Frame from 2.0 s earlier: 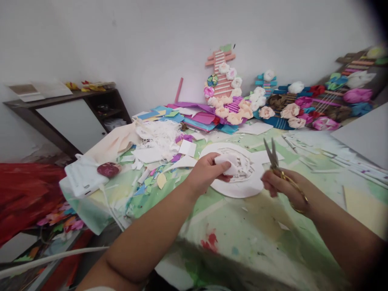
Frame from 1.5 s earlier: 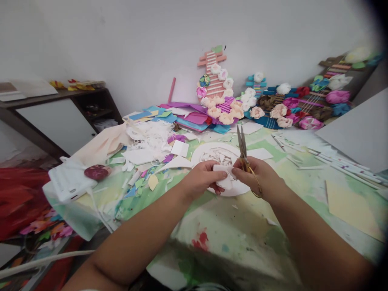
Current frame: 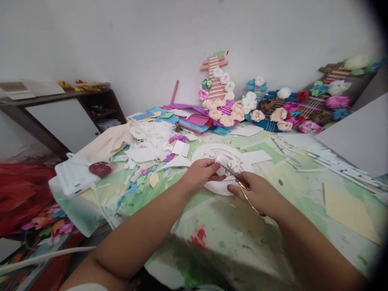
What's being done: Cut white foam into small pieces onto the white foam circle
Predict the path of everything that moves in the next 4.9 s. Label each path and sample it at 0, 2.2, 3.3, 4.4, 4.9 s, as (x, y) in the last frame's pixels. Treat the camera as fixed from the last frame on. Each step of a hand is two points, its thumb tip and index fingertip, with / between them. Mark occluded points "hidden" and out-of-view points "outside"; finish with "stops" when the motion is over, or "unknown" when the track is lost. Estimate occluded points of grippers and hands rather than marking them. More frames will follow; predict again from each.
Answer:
gold-handled scissors: (240, 180) (264, 157) (222, 148) (245, 159) (245, 181)
left hand: (223, 164)/(224, 168) (223, 172)/(220, 177) (211, 169)/(215, 171) (217, 165)/(217, 162) (220, 164)/(220, 157)
right hand: (231, 186)/(239, 188) (246, 164)/(252, 171) (224, 152)/(230, 155) (236, 166)/(248, 172) (239, 187)/(251, 188)

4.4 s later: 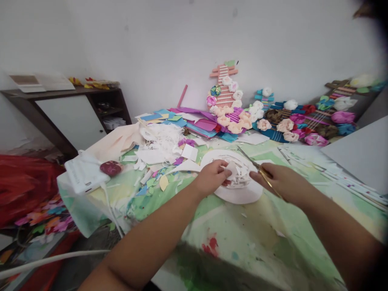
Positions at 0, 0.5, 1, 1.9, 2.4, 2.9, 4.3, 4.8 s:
gold-handled scissors: (259, 169) (257, 190) (256, 195) (259, 198) (258, 199) (259, 200) (271, 180) (245, 159)
small white foam piece: (230, 170) (236, 172) (240, 179) (242, 180) (241, 179) (242, 179) (248, 191) (217, 163)
left hand: (231, 172)/(230, 169) (235, 172)/(234, 165) (241, 181)/(236, 180) (241, 180)/(237, 179) (240, 179)/(235, 178) (241, 179)/(235, 179) (248, 192)/(243, 190) (222, 161)/(217, 160)
right hand: (250, 175)/(262, 182) (252, 197)/(263, 199) (250, 200)/(262, 208) (253, 205)/(265, 214) (253, 205)/(263, 214) (253, 206)/(264, 215) (257, 187)/(257, 196) (236, 164)/(244, 169)

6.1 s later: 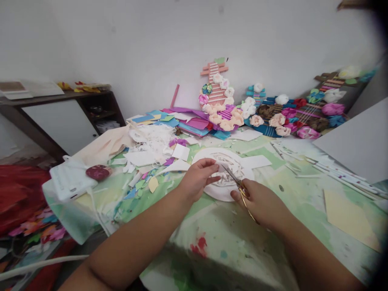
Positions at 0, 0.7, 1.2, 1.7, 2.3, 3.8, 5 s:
gold-handled scissors: (239, 185) (240, 188) (240, 190) (241, 191) (250, 177) (239, 183) (237, 192)
small white foam piece: (221, 168) (223, 168) (222, 171) (222, 170) (232, 179) (220, 166) (224, 173)
left hand: (219, 166)/(217, 164) (222, 168)/(219, 165) (222, 169)/(220, 169) (222, 169)/(220, 168) (231, 178)/(228, 175) (222, 169)/(220, 163) (228, 176)/(226, 173)
right hand: (233, 192)/(242, 196) (236, 193)/(247, 203) (233, 194)/(246, 207) (232, 196)/(246, 208) (239, 181)/(246, 194) (233, 187)/(242, 192) (232, 195)/(240, 203)

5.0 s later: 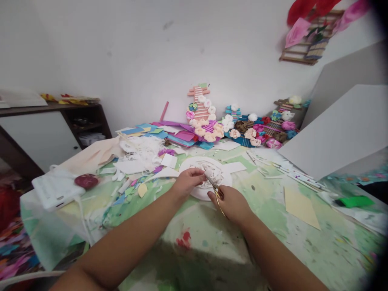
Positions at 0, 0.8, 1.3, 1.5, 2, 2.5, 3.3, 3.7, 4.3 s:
gold-handled scissors: (216, 190) (217, 190) (217, 189) (217, 190) (218, 190) (223, 185) hidden hidden (225, 175)
small white foam piece: (205, 174) (204, 172) (204, 172) (204, 172) (204, 172) (201, 171) (217, 183) (216, 187) (214, 186)
left hand: (208, 176)/(207, 174) (204, 172)/(203, 170) (204, 172)/(203, 171) (205, 173)/(203, 171) (205, 173)/(203, 171) (203, 172)/(201, 171) (216, 187)/(215, 185) (217, 191)/(215, 190) (213, 188)/(212, 186)
right hand: (212, 192)/(220, 199) (212, 194)/(221, 203) (213, 194)/(221, 203) (213, 194)/(220, 203) (214, 194)/(222, 203) (217, 187)/(224, 199) unknown

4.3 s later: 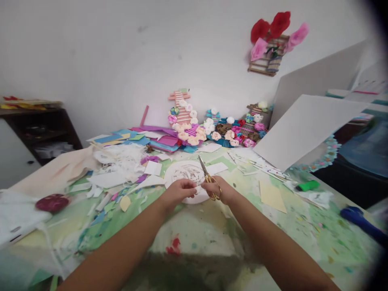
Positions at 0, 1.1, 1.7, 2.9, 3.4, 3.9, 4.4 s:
gold-handled scissors: (208, 177) (214, 159) (213, 173) (204, 192) stops
small white foam piece: (198, 188) (184, 175) (185, 173) (190, 177) stops
left hand: (197, 191)/(197, 189) (185, 175)/(183, 175) (186, 174)/(184, 173) (190, 177)/(187, 175) (189, 176)/(187, 175) (191, 175)/(189, 175) (193, 175)/(194, 177)
right hand: (202, 186)/(206, 191) (218, 153)/(205, 166) (208, 175)/(210, 185) (199, 197)/(209, 203) (198, 197)/(207, 204) (197, 195)/(207, 203) (198, 195)/(206, 202)

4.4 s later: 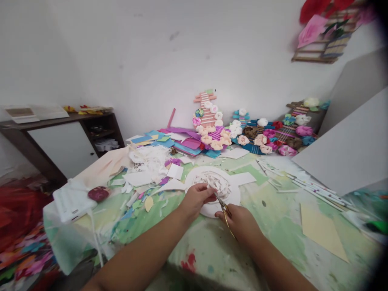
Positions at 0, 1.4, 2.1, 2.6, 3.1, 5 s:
gold-handled scissors: (224, 208) (224, 209) (226, 208) (224, 197) (231, 196) (284, 201)
left hand: (215, 190)/(216, 191) (213, 192)/(213, 203) (207, 186)/(209, 192) (206, 185)/(205, 189) (207, 185)/(209, 182) unknown
right hand: (219, 211)/(228, 220) (218, 213)/(228, 219) (221, 211)/(232, 220) (216, 197)/(226, 204) (224, 199)/(236, 201) (290, 194)/(273, 207)

